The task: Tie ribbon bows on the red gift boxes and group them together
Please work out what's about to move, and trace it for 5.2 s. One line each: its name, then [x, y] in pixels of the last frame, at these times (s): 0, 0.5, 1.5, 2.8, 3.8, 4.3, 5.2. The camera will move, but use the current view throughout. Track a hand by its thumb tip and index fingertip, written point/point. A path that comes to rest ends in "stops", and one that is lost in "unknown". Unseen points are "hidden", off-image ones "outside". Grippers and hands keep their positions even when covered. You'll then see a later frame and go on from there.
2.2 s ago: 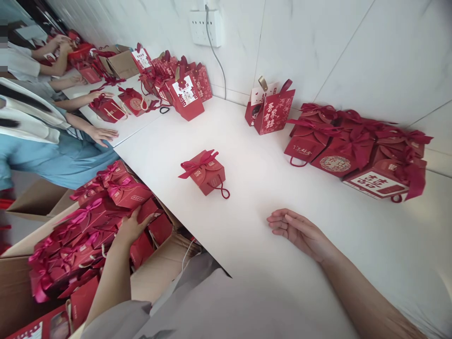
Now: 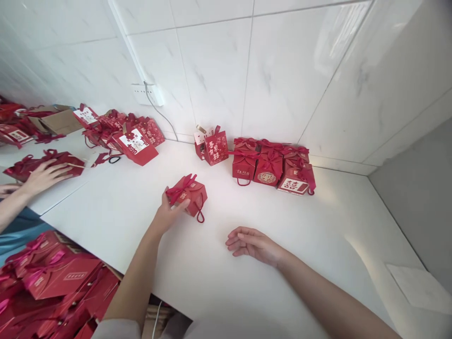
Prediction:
red gift box with ribbon bow and white label: [189, 196] [202, 185] [228, 161] stops
red floral gift bag with gold characters: [216, 148] [216, 148] [203, 157] [259, 209] [266, 204] stops
right hand: [238, 235]/[231, 238] [238, 234]/[231, 236] [238, 229]/[233, 233] [278, 200]/[279, 203] [282, 189]/[270, 190] [278, 192]/[261, 189] [279, 192]/[268, 194]

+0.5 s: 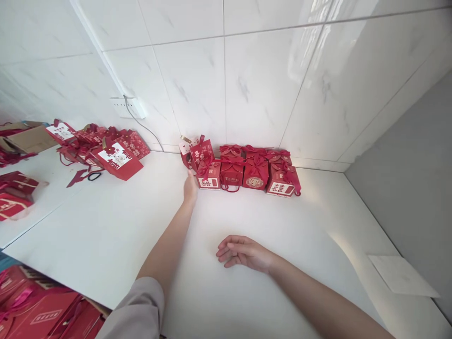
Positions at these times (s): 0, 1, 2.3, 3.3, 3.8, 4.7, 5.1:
red gift box with ribbon bow and white label: [189, 197] [213, 171] stops
red floral gift bag with gold characters: [203, 153] [188, 170] [246, 218] [253, 211] stops
right hand: [229, 245]/[222, 248] [228, 240]/[224, 244] [264, 207]/[265, 210] [266, 195]/[256, 198] [263, 199]/[247, 198] [263, 199]/[254, 202] [264, 201]/[255, 205]

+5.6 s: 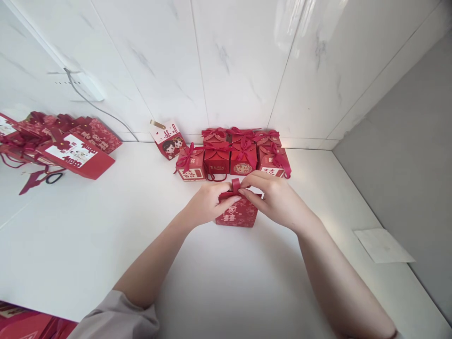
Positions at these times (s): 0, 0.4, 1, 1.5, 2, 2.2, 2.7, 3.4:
left hand: [238, 197]/[235, 200] [237, 197]/[234, 199] [236, 201]/[231, 204] [232, 207]/[232, 205] [227, 205]/[224, 206] [227, 205]/[224, 208] [215, 201]/[217, 199] [220, 203]/[224, 201]
right hand: [246, 190]/[244, 194] [244, 195]/[245, 200] [246, 194]/[251, 204] [246, 198]/[229, 191] [259, 200]/[252, 202] [258, 201]/[254, 202] [260, 197]/[257, 198] [227, 199]/[219, 192]

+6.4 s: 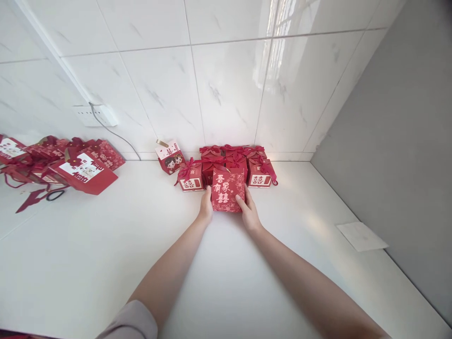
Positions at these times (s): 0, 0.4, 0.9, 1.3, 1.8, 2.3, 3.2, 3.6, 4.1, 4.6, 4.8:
red floral gift bag with gold characters: [228, 189] [228, 188] [229, 188] [229, 189] [226, 188] [234, 190] [231, 189] [230, 186] [229, 188] [236, 195] [238, 190]
left hand: [210, 185]/[221, 186] [211, 185]/[220, 186] [211, 185]/[220, 185] [214, 186]/[220, 185] [211, 185]/[218, 185] [219, 190]/[219, 180] [221, 195]/[225, 185] [217, 192]/[218, 185] [212, 188]/[222, 187] [218, 198]/[224, 209] [220, 199]/[219, 215]
right hand: [239, 195]/[244, 181] [240, 192]/[241, 181] [240, 193]/[241, 182] [242, 191]/[240, 181] [245, 190]/[235, 184] [246, 195]/[241, 182] [238, 199]/[239, 182] [248, 189]/[245, 179] [246, 189]/[238, 184] [244, 197]/[247, 205] [245, 197]/[249, 203]

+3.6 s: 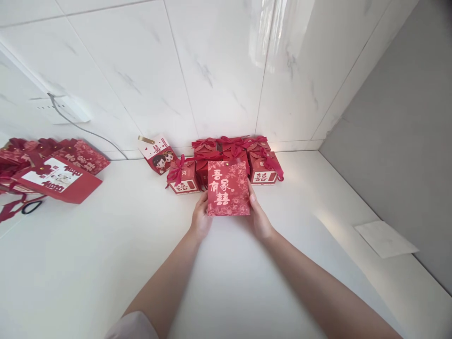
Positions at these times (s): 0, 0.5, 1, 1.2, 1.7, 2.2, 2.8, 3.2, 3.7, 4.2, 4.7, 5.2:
red floral gift bag with gold characters: [228, 189] [228, 192] [236, 199] [239, 193] [237, 205] [235, 199] stops
left hand: [213, 198]/[214, 188] [207, 193]/[219, 189] [215, 204]/[223, 218] [218, 206]/[218, 225] [218, 208]/[219, 224] [217, 202]/[217, 208] stops
right hand: [251, 193]/[246, 180] [248, 193]/[237, 186] [246, 201]/[249, 211] [247, 201]/[252, 209] [245, 200]/[243, 207] [248, 197]/[251, 209] [248, 196]/[256, 213] stops

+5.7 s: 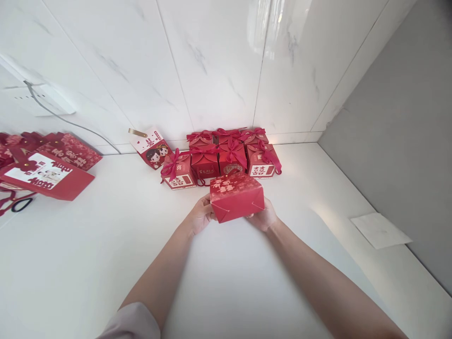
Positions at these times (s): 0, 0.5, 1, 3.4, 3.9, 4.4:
red floral gift bag with gold characters: [236, 197] [231, 191] [217, 198] hidden hidden hidden
left hand: [220, 204]/[221, 194] [215, 195]/[218, 191] unknown
right hand: [250, 191]/[251, 203] [247, 195]/[244, 206] [225, 211]/[222, 188] [228, 224]/[228, 224] stops

